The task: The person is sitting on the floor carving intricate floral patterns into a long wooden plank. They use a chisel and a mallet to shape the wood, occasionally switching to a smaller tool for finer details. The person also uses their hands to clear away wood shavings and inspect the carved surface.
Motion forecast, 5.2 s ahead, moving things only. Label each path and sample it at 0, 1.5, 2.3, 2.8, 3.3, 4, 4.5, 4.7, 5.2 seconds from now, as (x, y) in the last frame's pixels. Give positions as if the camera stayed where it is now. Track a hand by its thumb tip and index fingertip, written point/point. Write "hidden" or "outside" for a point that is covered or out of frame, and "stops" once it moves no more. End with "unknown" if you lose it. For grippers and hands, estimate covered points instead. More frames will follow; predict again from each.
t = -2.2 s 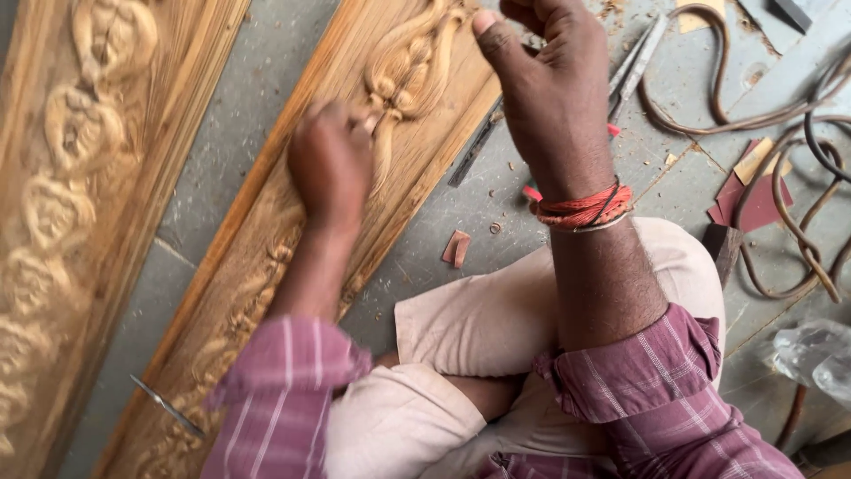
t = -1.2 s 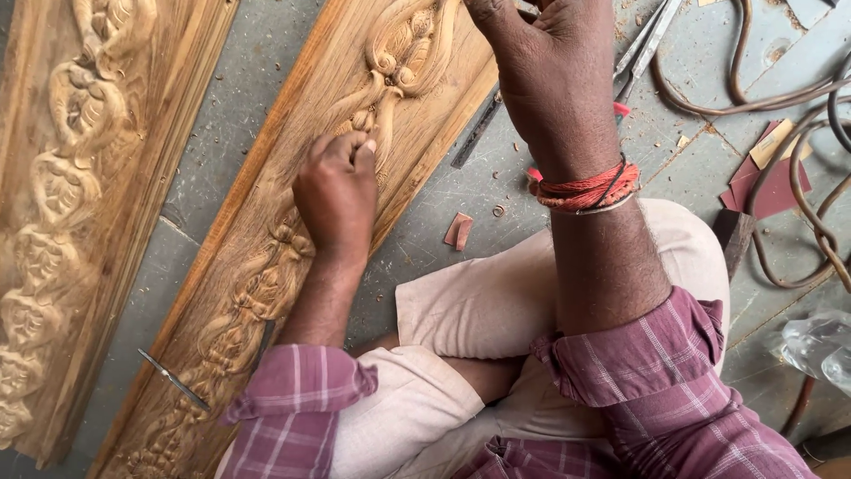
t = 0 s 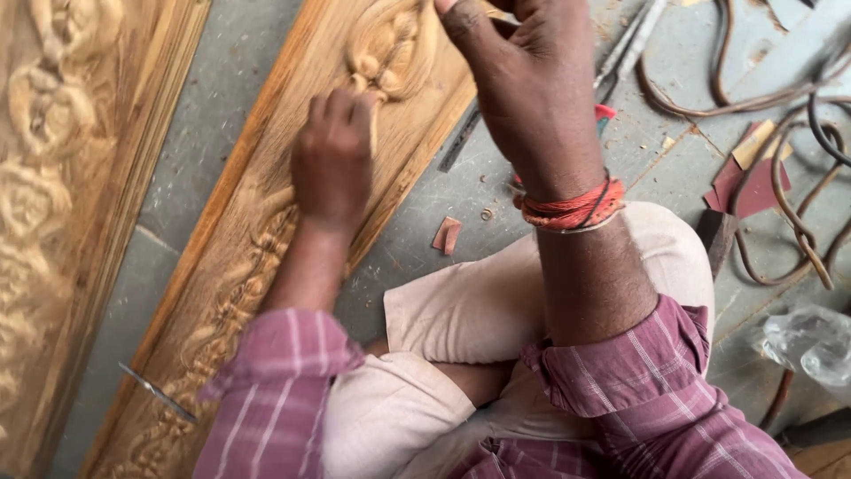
left hand: (358, 109)/(364, 95) (284, 341)/(256, 309) (347, 305)/(323, 291) (354, 307)/(326, 290) stops
right hand: outside (322, 256)/(316, 240) (367, 112)/(374, 116) (362, 109)/(369, 108) (351, 98)/(356, 101) (352, 102)/(348, 99) (361, 90)/(360, 87) (362, 93)/(363, 98) (359, 86)/(364, 83)

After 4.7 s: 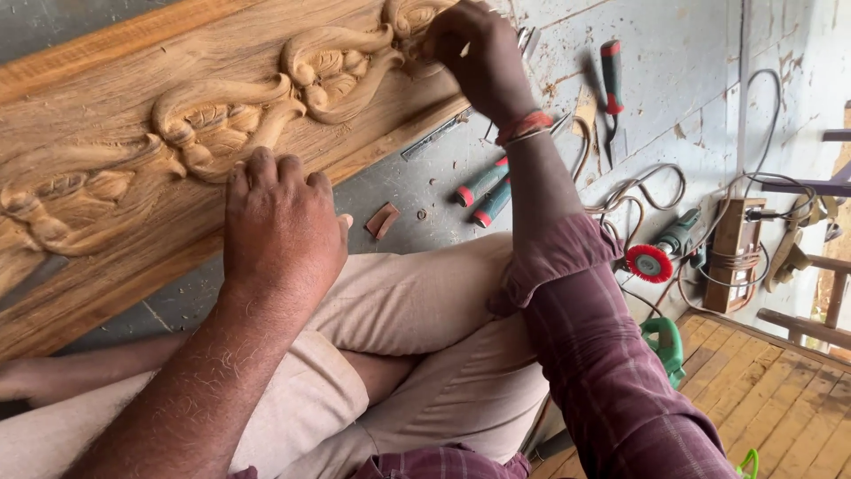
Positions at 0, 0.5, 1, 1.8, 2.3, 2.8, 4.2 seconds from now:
small folded piece of sandpaper: hidden hidden (464, 25) (441, 12) hidden hidden hidden
right hand: (441, 25)/(442, 29) (440, 20)/(448, 21) (463, 17)/(474, 17) (440, 16)/(441, 11) (437, 16)/(425, 17) (444, 6)/(425, 2) (448, 29)/(434, 26)

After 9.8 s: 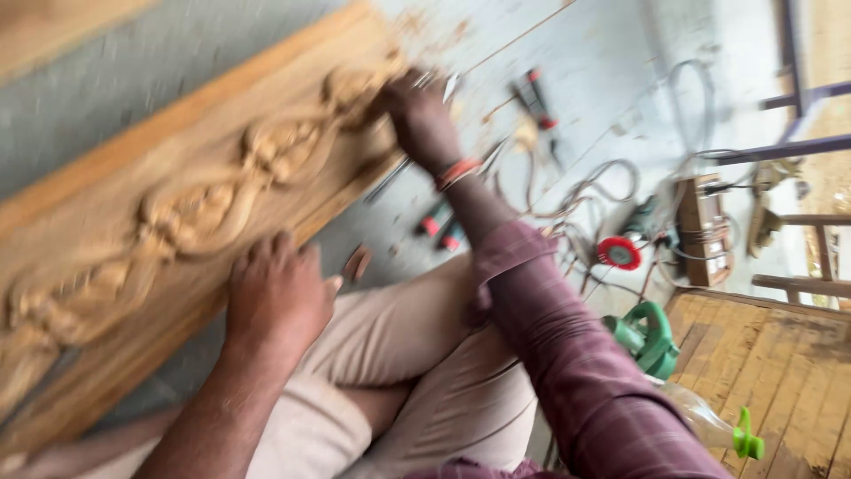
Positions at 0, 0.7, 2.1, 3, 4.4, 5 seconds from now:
left hand: (339, 281)/(309, 258) (361, 182)/(347, 161) (299, 174)/(291, 177) (286, 155)/(277, 144) (284, 173)/(295, 167) (244, 177)/(238, 177)
right hand: (400, 102)/(384, 103) (446, 175)/(434, 164) (454, 152)/(445, 144) (443, 144)/(436, 149) (440, 155)/(433, 160) (441, 158)/(433, 161)

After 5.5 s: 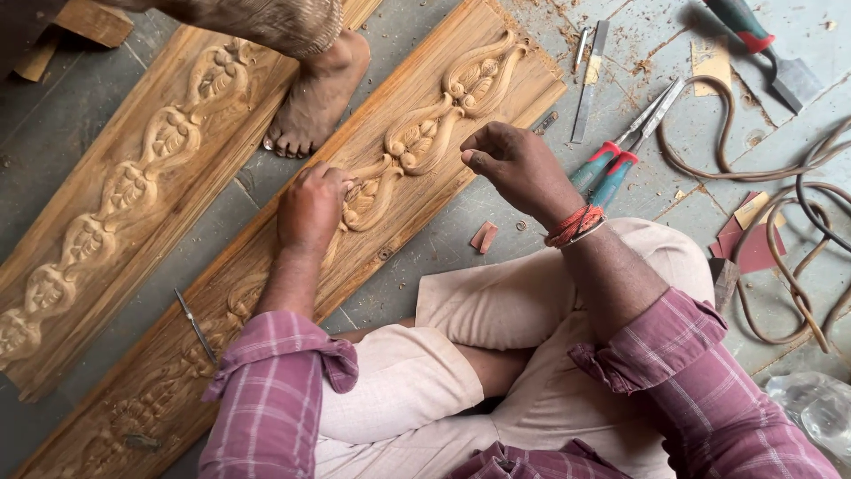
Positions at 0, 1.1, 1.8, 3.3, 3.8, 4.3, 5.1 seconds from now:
small folded piece of sandpaper: (347, 184) (348, 180) (385, 155) hidden hidden hidden (371, 271)
left hand: (348, 182)/(344, 177) (353, 176)/(347, 173) (379, 160)/(373, 157) (340, 187)/(329, 188) (340, 180)/(331, 183) (340, 171)/(337, 171) (364, 272)/(362, 268)
right hand: (465, 157)/(470, 155) (458, 160)/(464, 155) (453, 163)/(458, 160) (449, 162)/(454, 154) (448, 166)/(457, 157) (451, 171)/(457, 161) (441, 234)/(440, 213)

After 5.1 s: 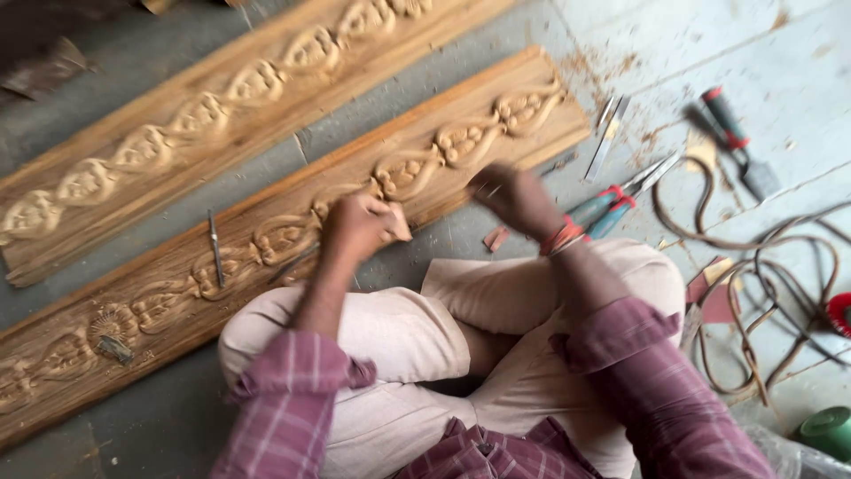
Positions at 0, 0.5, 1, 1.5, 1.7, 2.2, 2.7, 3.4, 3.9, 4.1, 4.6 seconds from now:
small folded piece of sandpaper: (399, 222) (391, 242) (394, 180) hidden hidden hidden hidden hidden hidden hidden hidden
left hand: (394, 220)/(391, 219) (379, 232)/(384, 237) (284, 148)/(281, 139) (287, 133)/(285, 123) (288, 133)/(288, 123) (291, 138)/(292, 125) (285, 132)/(287, 120) (289, 137)/(291, 126) stops
right hand: (469, 198)/(471, 185) (406, 250)/(403, 248) (395, 186)/(398, 186) (385, 183)/(373, 170) (384, 185)/(368, 171) (384, 188)/(372, 175) (385, 169)/(373, 164) (373, 153)/(365, 151) (375, 146)/(369, 146) (364, 153)/(363, 154) (374, 149)/(366, 148)

